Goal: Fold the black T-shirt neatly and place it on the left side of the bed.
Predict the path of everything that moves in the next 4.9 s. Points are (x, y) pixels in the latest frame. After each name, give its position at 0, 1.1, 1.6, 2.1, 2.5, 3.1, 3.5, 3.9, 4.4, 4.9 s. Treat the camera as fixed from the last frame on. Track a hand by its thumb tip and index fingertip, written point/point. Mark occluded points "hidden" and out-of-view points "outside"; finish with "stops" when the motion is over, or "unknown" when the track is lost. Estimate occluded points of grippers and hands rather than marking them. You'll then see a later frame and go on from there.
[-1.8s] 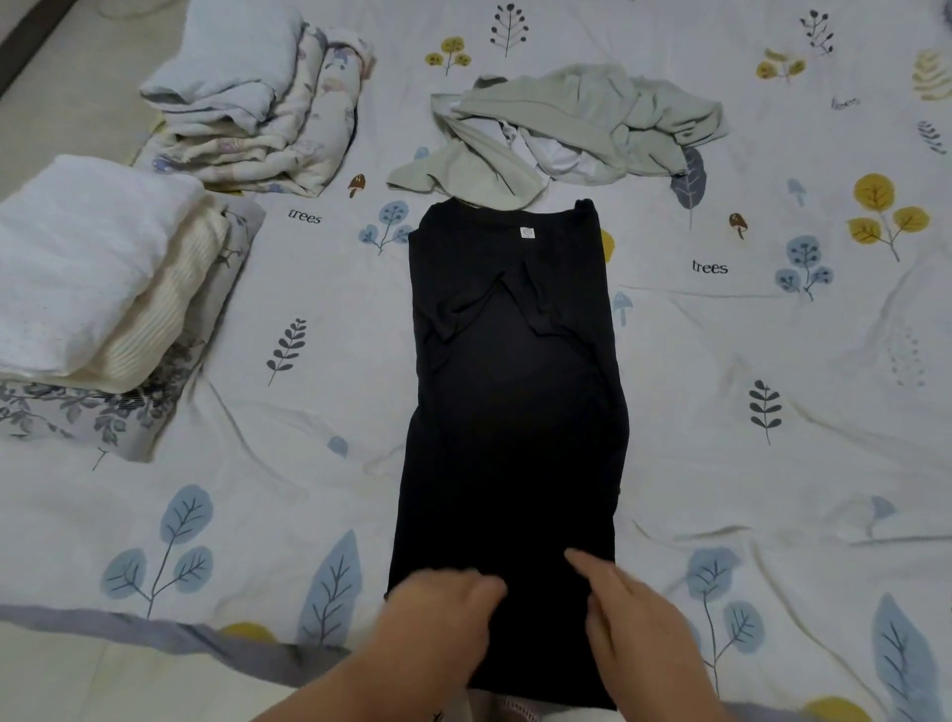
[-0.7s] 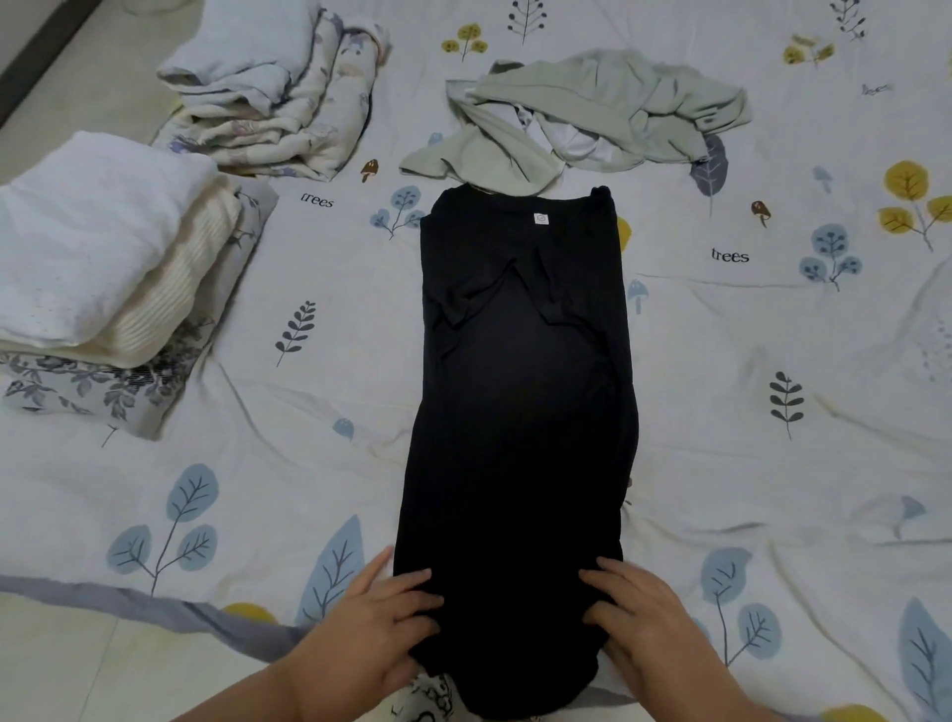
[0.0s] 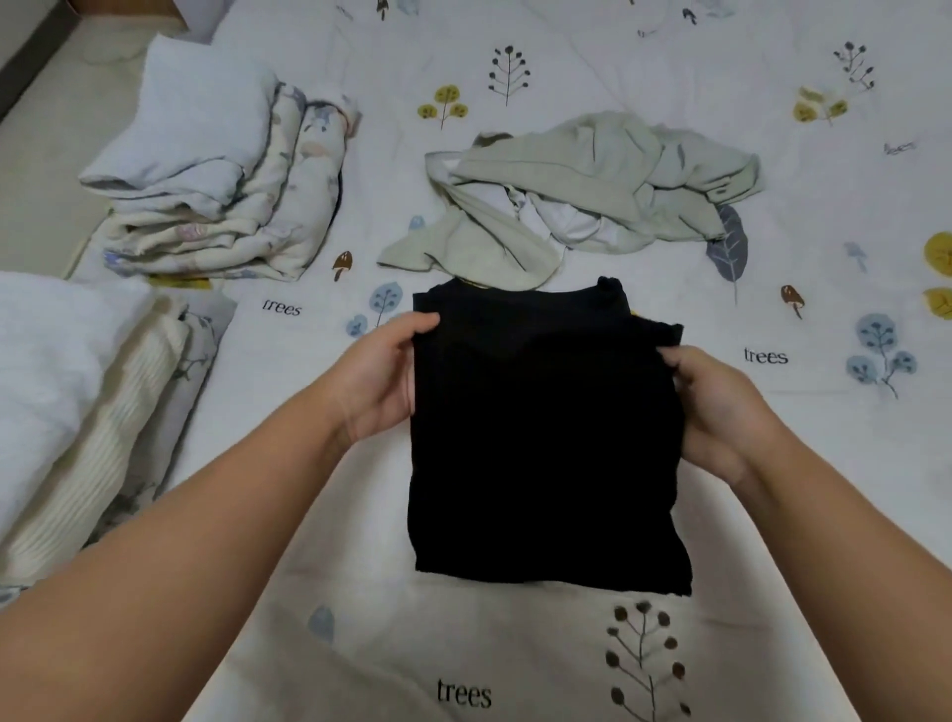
black T-shirt: (546, 444) (530, 394) (529, 387) (533, 324) (532, 312) (531, 311) (526, 311) (529, 303) (407, 178) outside
left hand: (435, 321)/(479, 324) (495, 372)/(489, 334) (449, 508)/(455, 479) (440, 301)/(454, 302) (458, 268)/(448, 242) (466, 294)/(428, 267) (450, 295)/(426, 312) (466, 305)/(461, 290) (320, 237)/(314, 202) outside
right hand: (639, 354)/(617, 355) (558, 364)/(571, 314) (624, 554)/(596, 463) (634, 316)/(622, 301) (599, 252)/(622, 211) (593, 291)/(604, 259) (583, 322)/(602, 331) (584, 318)/(589, 301) (522, 188)/(510, 159) outside

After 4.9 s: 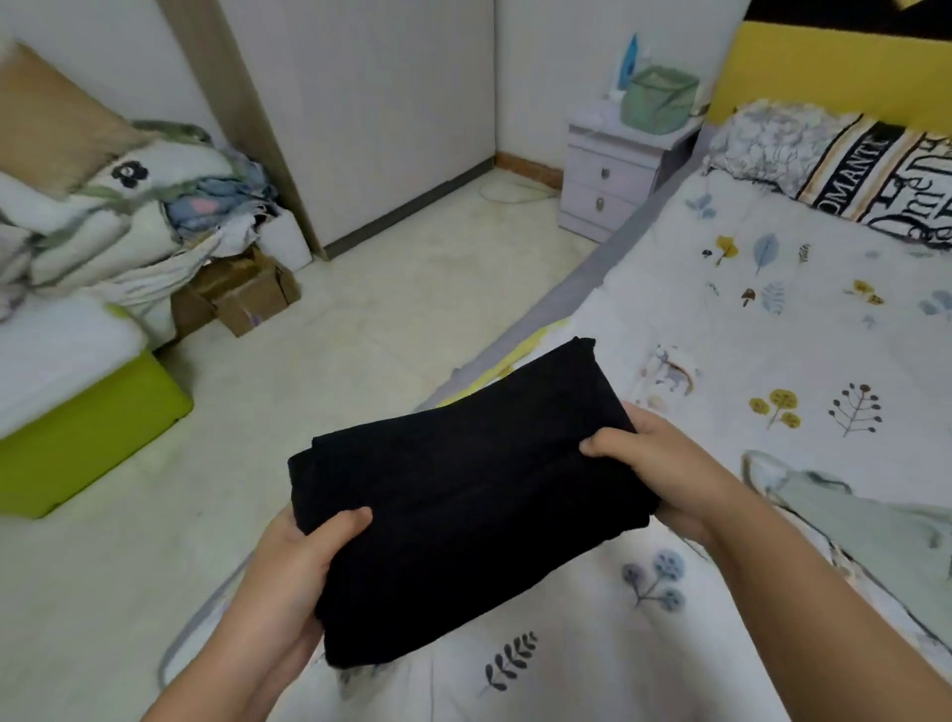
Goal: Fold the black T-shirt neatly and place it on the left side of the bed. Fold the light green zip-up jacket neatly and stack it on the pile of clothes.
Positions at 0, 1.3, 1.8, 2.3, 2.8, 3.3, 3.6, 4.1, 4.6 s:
black T-shirt: (469, 503) (391, 530) (444, 478) stops
light green zip-up jacket: (870, 536) (870, 536) (870, 536) (870, 536) (870, 536) outside outside outside hidden
left hand: (373, 511)/(377, 479) (368, 534)/(358, 512) (366, 549)/(365, 526) (530, 526)/(509, 554) (765, 559)/(760, 578) (820, 527)/(822, 480) (813, 542)/(813, 525) (886, 518)/(910, 514) outside
right hand: (581, 447)/(560, 424) (383, 476)/(407, 441) (412, 511)/(398, 502) (560, 603)/(570, 613) (911, 685)/(917, 717) (923, 624)/outside (921, 624)/(919, 601) outside outside

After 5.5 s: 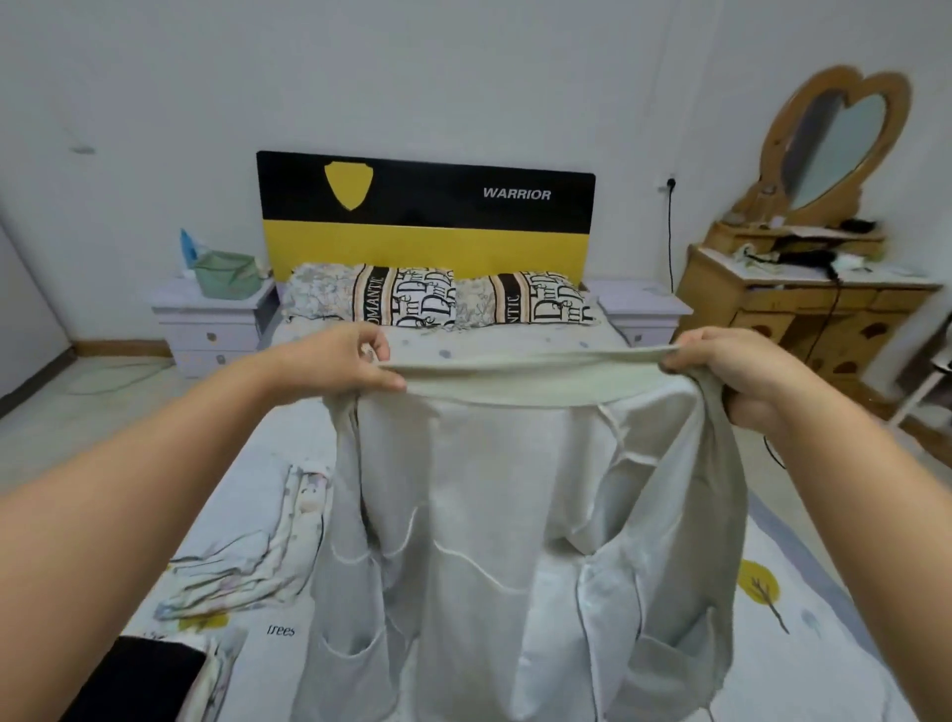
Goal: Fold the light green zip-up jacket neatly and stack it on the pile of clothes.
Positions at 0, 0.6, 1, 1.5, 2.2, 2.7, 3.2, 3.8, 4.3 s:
light green zip-up jacket: (521, 536) (508, 571) (515, 583) (511, 575) (579, 621) (580, 661) (511, 641) (494, 610) (503, 647)
left hand: (410, 389)/(387, 371) (395, 418)/(391, 430) (412, 420)/(412, 426) (404, 420)/(390, 421) (506, 658)/(535, 623) (543, 646)/(564, 661) (435, 527)/(419, 540) (437, 484)/(433, 489) (451, 502)/(448, 479)
right hand: (660, 370)/(681, 357) (666, 492)/(650, 474) (628, 544)/(634, 529) (722, 483)/(731, 486) outside/(943, 649) outside (609, 532)/(623, 533) (539, 484)/(545, 486) (525, 500)/(537, 479)

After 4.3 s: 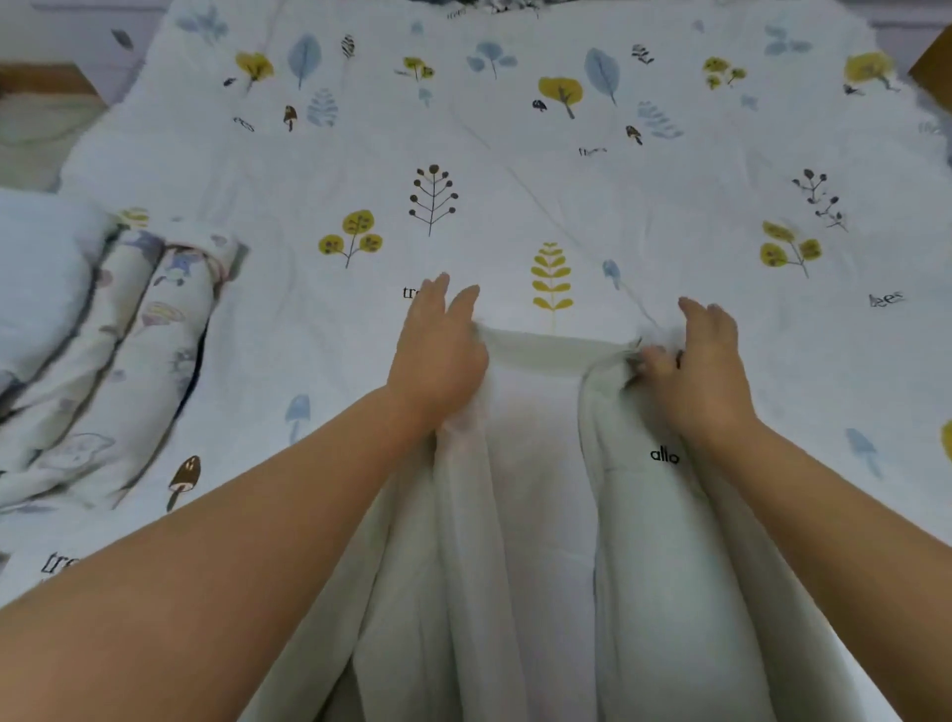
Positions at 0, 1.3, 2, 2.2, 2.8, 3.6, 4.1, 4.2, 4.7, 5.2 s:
light green zip-up jacket: (550, 543) (529, 688) outside outside outside outside outside outside outside outside
left hand: (467, 335)/(467, 282) (332, 541)/(313, 538) outside outside outside outside outside outside outside outside
right hand: (646, 344)/(681, 298) (591, 647)/(585, 628) outside outside outside outside outside outside unknown

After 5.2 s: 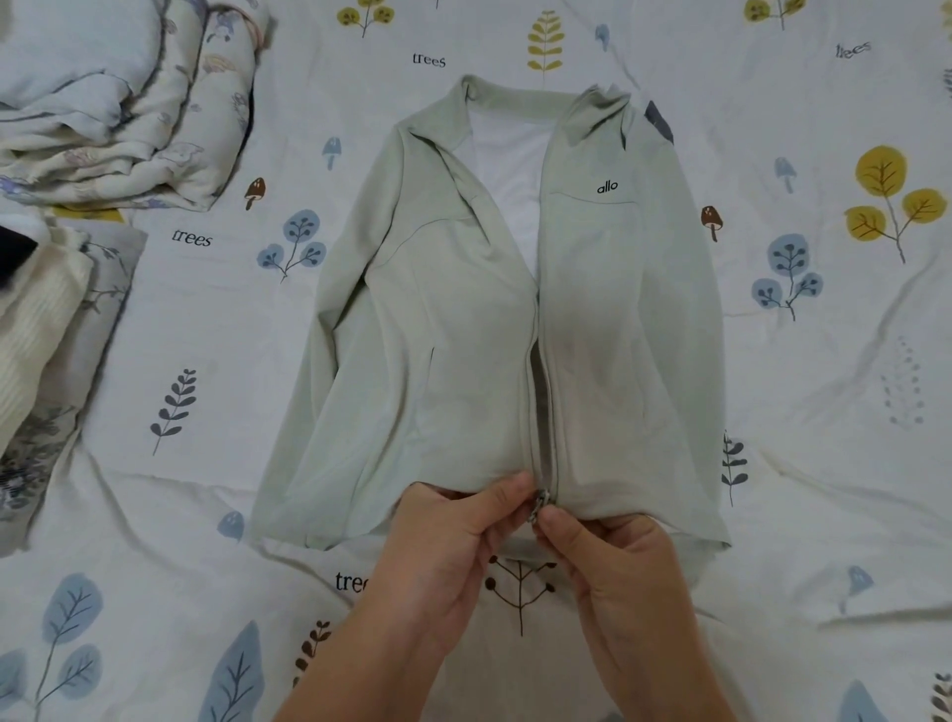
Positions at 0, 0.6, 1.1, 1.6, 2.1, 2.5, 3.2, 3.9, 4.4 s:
light green zip-up jacket: (513, 320) (512, 322) (512, 324) (514, 326) (510, 323) (510, 322) (505, 338) (500, 343) (503, 308)
left hand: (537, 484)/(545, 478) (535, 479)/(541, 466) (539, 503)/(545, 508) (532, 514)/(543, 518) (528, 501)/(551, 521) (537, 509)/(554, 511) (534, 525)/(537, 535) (530, 355)/(508, 380) (523, 379)/(492, 391)
right hand: (553, 540)/(524, 489) (534, 508)/(521, 482) (542, 509)/(527, 516) (539, 524)/(535, 534) (536, 521)/(547, 513) (535, 490)/(534, 507) (541, 330)/(545, 335) (527, 317)/(529, 316) (532, 172)/(537, 180)

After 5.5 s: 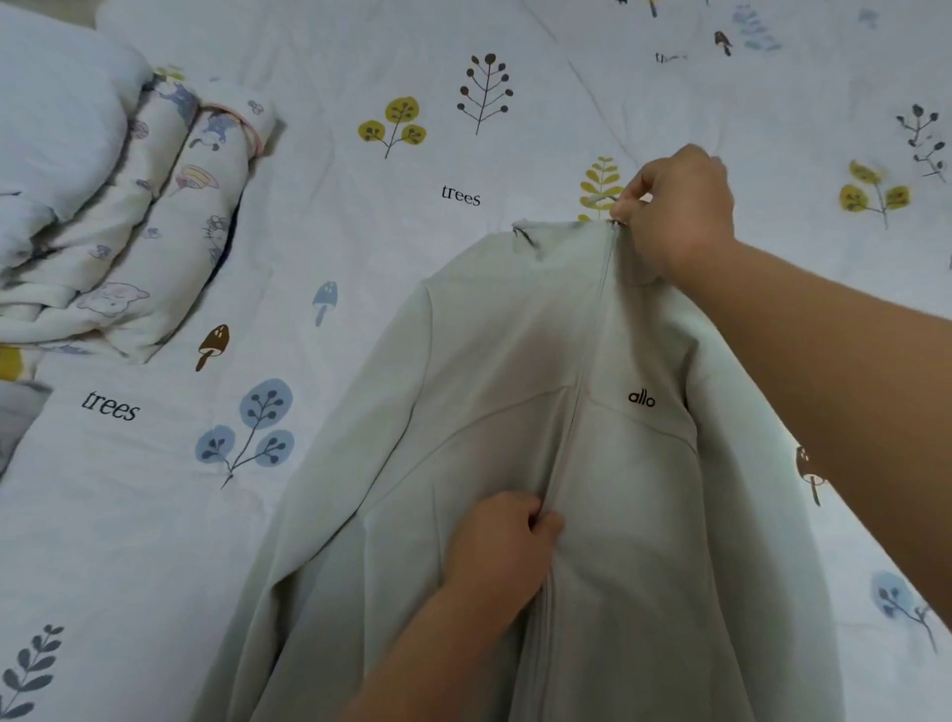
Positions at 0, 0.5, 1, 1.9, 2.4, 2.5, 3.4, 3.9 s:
light green zip-up jacket: (543, 499) (542, 491) (552, 481) (550, 443) (552, 435) (549, 441) (536, 506) (535, 497)
left hand: (557, 501)/(526, 540) (452, 400)/(458, 404) (309, 331)/(301, 338) (518, 238)/(504, 238) (550, 246)/(544, 196) (543, 310)/(541, 255) (734, 490)/(717, 432) (721, 532)/(733, 473)
right hand: (619, 196)/(623, 202) (695, 324)/(718, 298) (813, 328)/(818, 320) (651, 258)/(657, 255) (659, 254)/(689, 203) (616, 310)/(645, 260) (781, 636)/(817, 651) outside

